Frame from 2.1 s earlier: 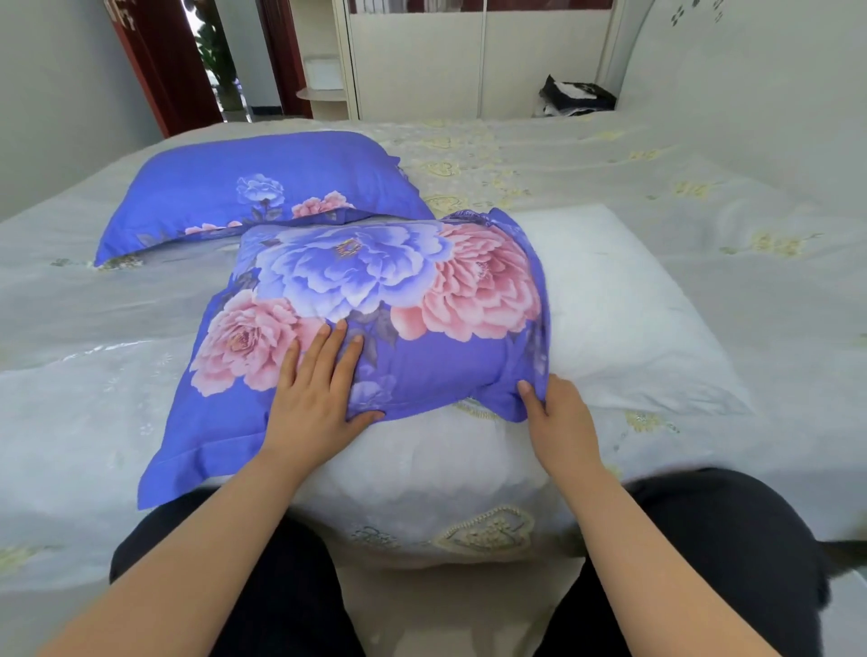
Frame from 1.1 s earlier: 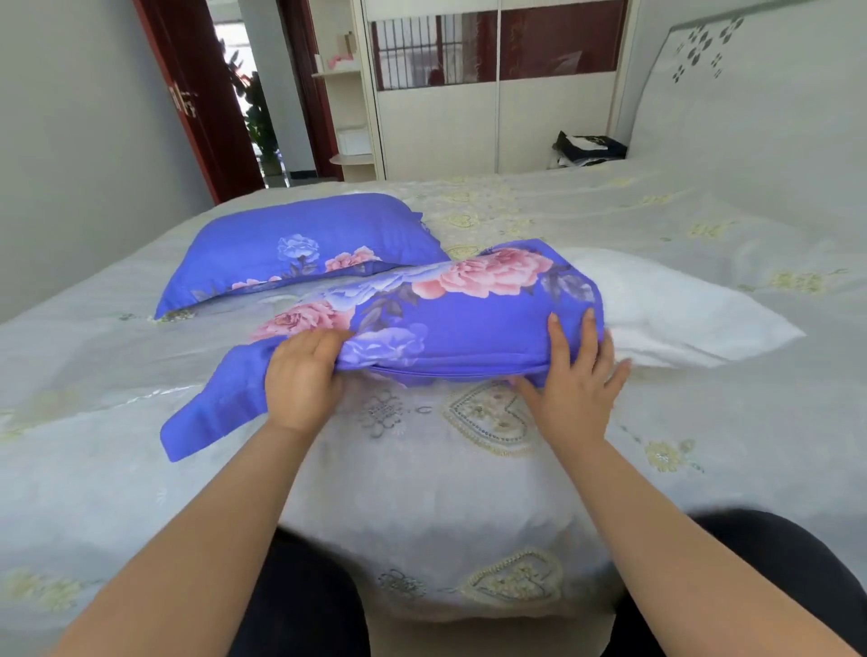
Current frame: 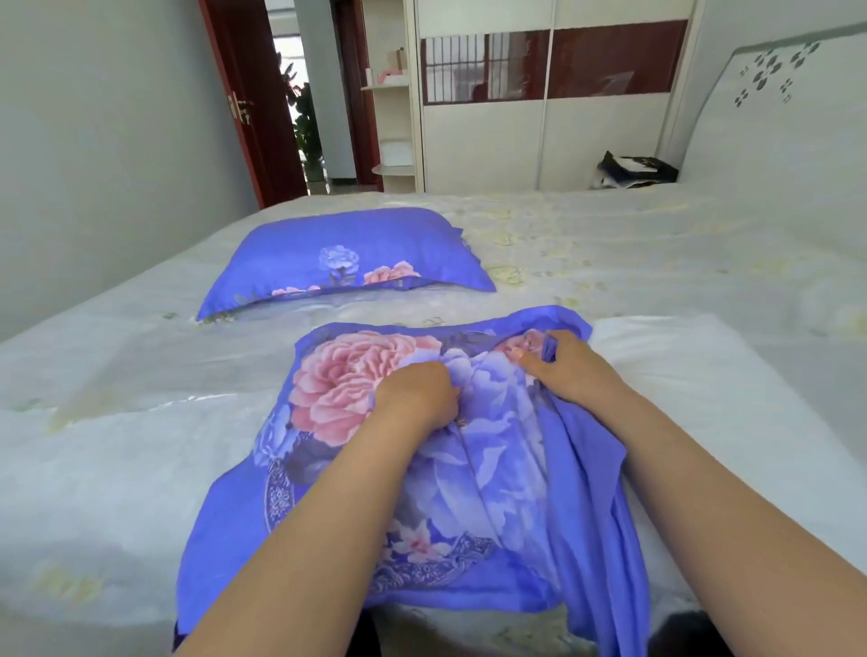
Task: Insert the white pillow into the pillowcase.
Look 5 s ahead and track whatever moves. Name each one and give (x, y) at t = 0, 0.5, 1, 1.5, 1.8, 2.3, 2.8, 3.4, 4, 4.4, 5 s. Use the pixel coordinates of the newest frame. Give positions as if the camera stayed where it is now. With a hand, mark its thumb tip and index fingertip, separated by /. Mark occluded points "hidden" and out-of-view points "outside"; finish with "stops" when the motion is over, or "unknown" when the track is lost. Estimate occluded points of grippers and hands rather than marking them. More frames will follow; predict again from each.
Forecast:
purple floral pillowcase: (440, 467) (411, 432) (432, 469) (447, 457) (471, 443) (484, 426) (444, 363) (463, 362) (471, 367) (482, 354) (464, 238)
white pillow: (718, 406) (717, 418) (723, 420) (718, 463) (773, 537) (740, 504) (657, 399) (712, 379) (728, 381) (682, 335) (546, 378)
left hand: (462, 384)/(451, 377) (540, 370)/(522, 391) (472, 387)/(489, 384) (463, 339)/(451, 322) (531, 392)/(514, 338) (486, 400)/(478, 393) (450, 331)/(438, 313) (461, 357)/(440, 325) (511, 469)/(490, 369) (449, 388)/(463, 366) (487, 292)/(478, 279)
right hand: (506, 349)/(538, 355) (546, 351)/(549, 368) (544, 377)/(552, 375) (559, 316)/(571, 333) (648, 335)/(692, 338) (635, 343)/(665, 362) (580, 244)/(603, 264) (638, 353)/(650, 348) (632, 342)/(669, 344) (658, 360)/(672, 383) (469, 361)/(468, 351)

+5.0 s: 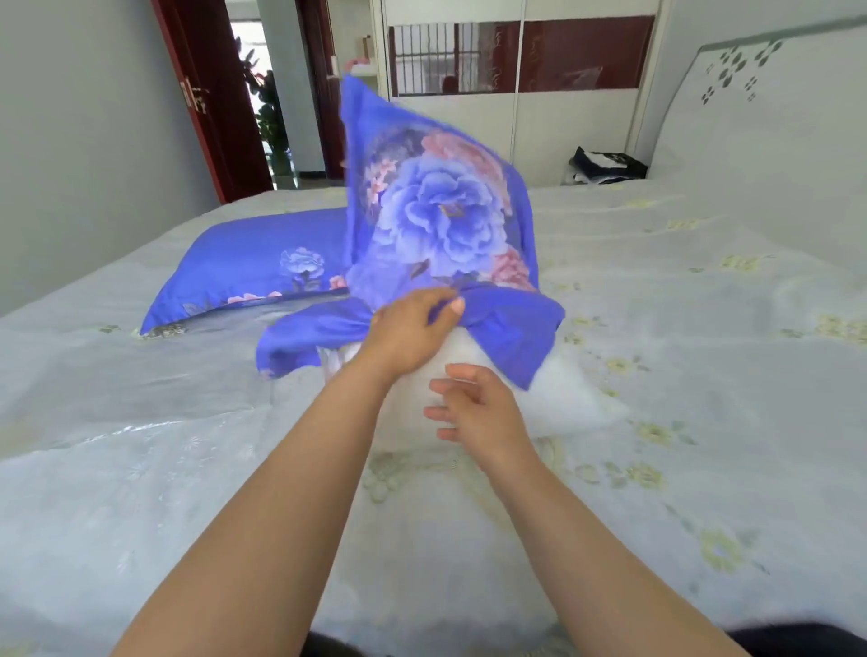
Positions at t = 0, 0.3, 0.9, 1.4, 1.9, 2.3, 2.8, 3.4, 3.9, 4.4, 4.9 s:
purple floral pillowcase: (436, 244) (441, 271) (451, 292) (450, 331) (449, 338) (441, 344) (448, 358) (449, 346) (473, 326) (411, 304) (291, 235)
white pillow: (528, 396) (455, 365) (465, 411) hidden hidden hidden hidden hidden hidden (462, 332) (346, 360)
left hand: (462, 305)/(452, 289) (447, 372)/(438, 348) (403, 368)/(398, 307) (467, 443)/(429, 459) (346, 383)/(328, 396) (305, 394)/(299, 408) (317, 448)/(300, 446) (429, 452)/(394, 380) (459, 436)/(456, 395) (368, 355)/(369, 321) (294, 417)/(264, 394)
right hand: (444, 384)/(443, 373) (495, 370)/(494, 352) (544, 354)/(549, 374) (570, 369)/(562, 355) (479, 405)/(466, 394) (464, 420)/(498, 435) (463, 457)/(484, 478) (518, 453)/(548, 368) (569, 368)/(555, 310) (411, 407)/(393, 346) (395, 408)/(416, 435)

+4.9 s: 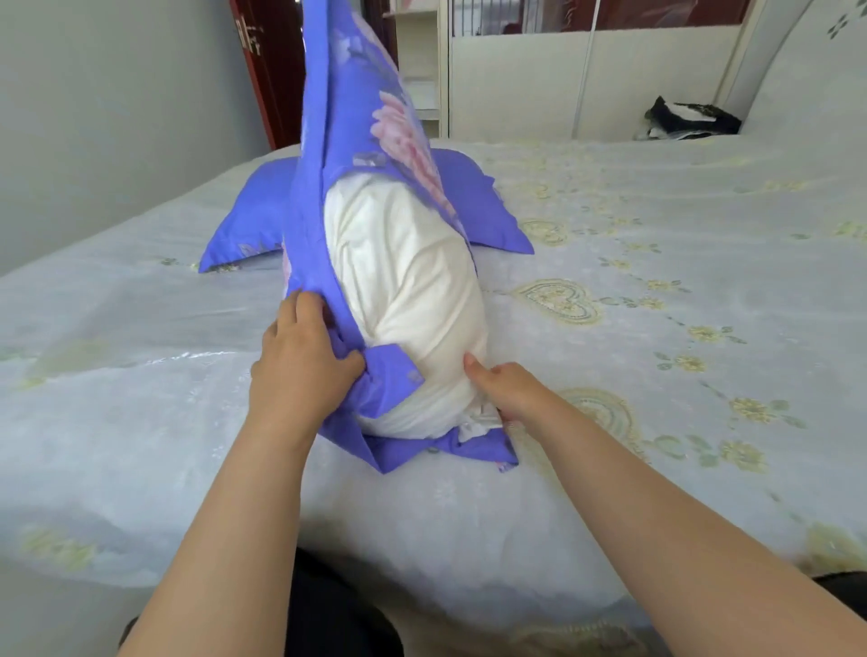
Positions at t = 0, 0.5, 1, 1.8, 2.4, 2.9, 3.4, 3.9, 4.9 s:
purple floral pillowcase: (355, 149) (344, 166) (502, 219) (510, 242) (491, 247) (508, 256) (505, 249) (489, 259) (489, 259)
white pillow: (406, 298) (418, 287) (533, 357) (530, 389) (534, 395) (535, 389) (539, 378) (516, 386) (561, 363)
left hand: (351, 353)/(320, 325) (349, 344)/(353, 316) (406, 341)/(367, 306) (468, 291)/(473, 283) (497, 299)/(476, 307) (411, 299)/(411, 303) (415, 300)/(416, 279) (497, 375)/(493, 362) (433, 366)/(433, 379)
right hand: (455, 355)/(473, 388) (511, 319)/(504, 284) (629, 349)/(674, 314) (534, 335)/(524, 316) (597, 282)/(601, 266) (678, 319)/(665, 304) (671, 296)/(654, 270) (516, 389)/(516, 365) (433, 424)/(468, 358)

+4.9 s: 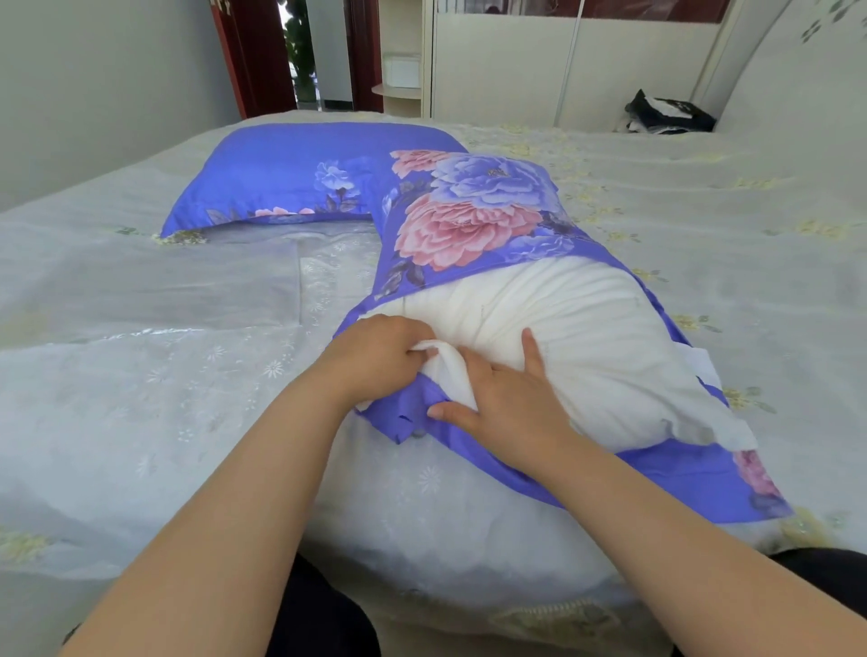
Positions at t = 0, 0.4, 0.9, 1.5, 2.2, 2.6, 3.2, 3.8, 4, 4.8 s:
purple floral pillowcase: (474, 237) (474, 237) (476, 238) (481, 237) (533, 403) (520, 387) (478, 344) (490, 331) (493, 336) (491, 381)
white pillow: (555, 345) (558, 346) (562, 327) (596, 333) (533, 298) (524, 283) (533, 291) (614, 311) (613, 298) (593, 327)
left hand: (423, 346)/(423, 360) (441, 344)/(441, 355) (475, 373)/(442, 354) (477, 343)/(483, 324) (482, 369)/(463, 351) (466, 336)/(440, 300) (612, 368)/(597, 358) (455, 284)/(459, 278) (479, 292)/(509, 274) (448, 319)/(444, 304)
right hand: (425, 406)/(459, 339) (434, 384)/(457, 364) (488, 312)/(496, 342) (477, 418)/(500, 320) (489, 268)/(497, 261) (494, 247)/(498, 239) (493, 261)/(501, 247) (501, 332)/(494, 329) (511, 347)/(483, 336) (653, 316)/(662, 293)

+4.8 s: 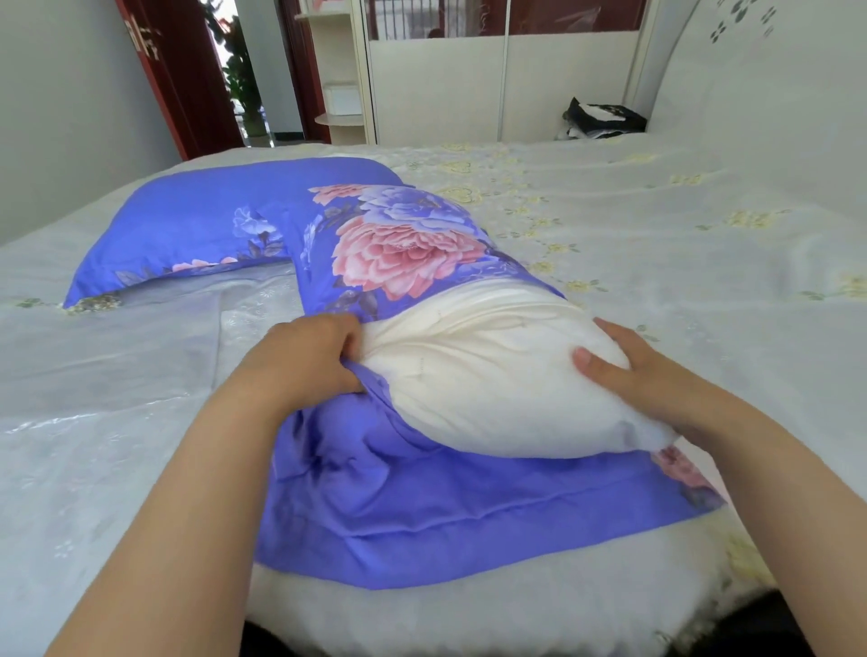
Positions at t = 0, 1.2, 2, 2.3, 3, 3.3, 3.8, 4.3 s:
purple floral pillowcase: (406, 440) (448, 417) (444, 430) (456, 397) (453, 383) (449, 394) (447, 380) (474, 400)
white pillow: (508, 368) (477, 310) (463, 328) (480, 318) (488, 317) (472, 325) (491, 332) (510, 338)
left hand: (352, 377)/(346, 361) (458, 312)/(413, 292) (481, 395)/(417, 391) (427, 345)/(422, 339) (418, 327)/(418, 331) (390, 352)/(371, 370) (344, 307)/(337, 317) (465, 350)/(465, 324)
right hand: (563, 353)/(580, 319) (518, 389)/(516, 370) (542, 343)/(521, 324) (526, 353)/(553, 376) (532, 380)/(570, 356) (530, 358)/(550, 367) (523, 328)/(545, 339) (561, 353)/(580, 331)

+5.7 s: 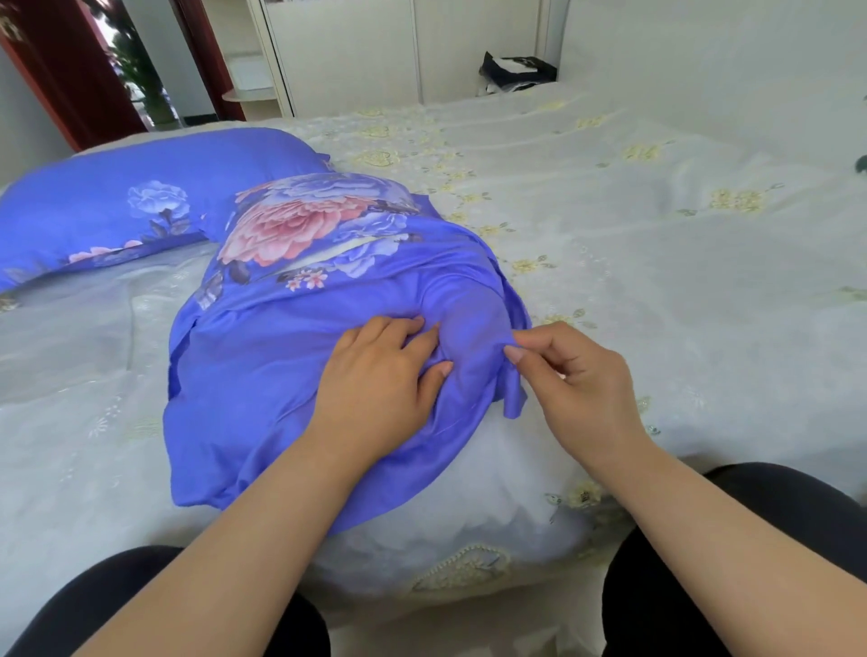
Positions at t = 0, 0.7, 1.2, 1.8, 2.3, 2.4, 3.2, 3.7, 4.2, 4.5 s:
purple floral pillowcase: (339, 318) (330, 323) (335, 327) (335, 321) (348, 329) (349, 329) (349, 334) (347, 327) (349, 324) (335, 333)
left hand: (442, 366)/(428, 344) (429, 341)/(425, 362) (440, 364)/(427, 385) (459, 319)/(442, 319) (456, 303)/(438, 309) (468, 316)/(448, 321) (458, 371)/(456, 393) (430, 341)/(432, 357) (450, 363)/(446, 377) (445, 320)/(418, 302)
right hand: (507, 350)/(502, 344) (476, 395)/(464, 346) (468, 414)/(471, 397) (493, 432)/(480, 382) (527, 392)/(552, 404) (545, 377)/(567, 394) (489, 358)/(490, 373) (485, 360)/(486, 376) (478, 402)/(470, 383) (478, 406)/(475, 390)

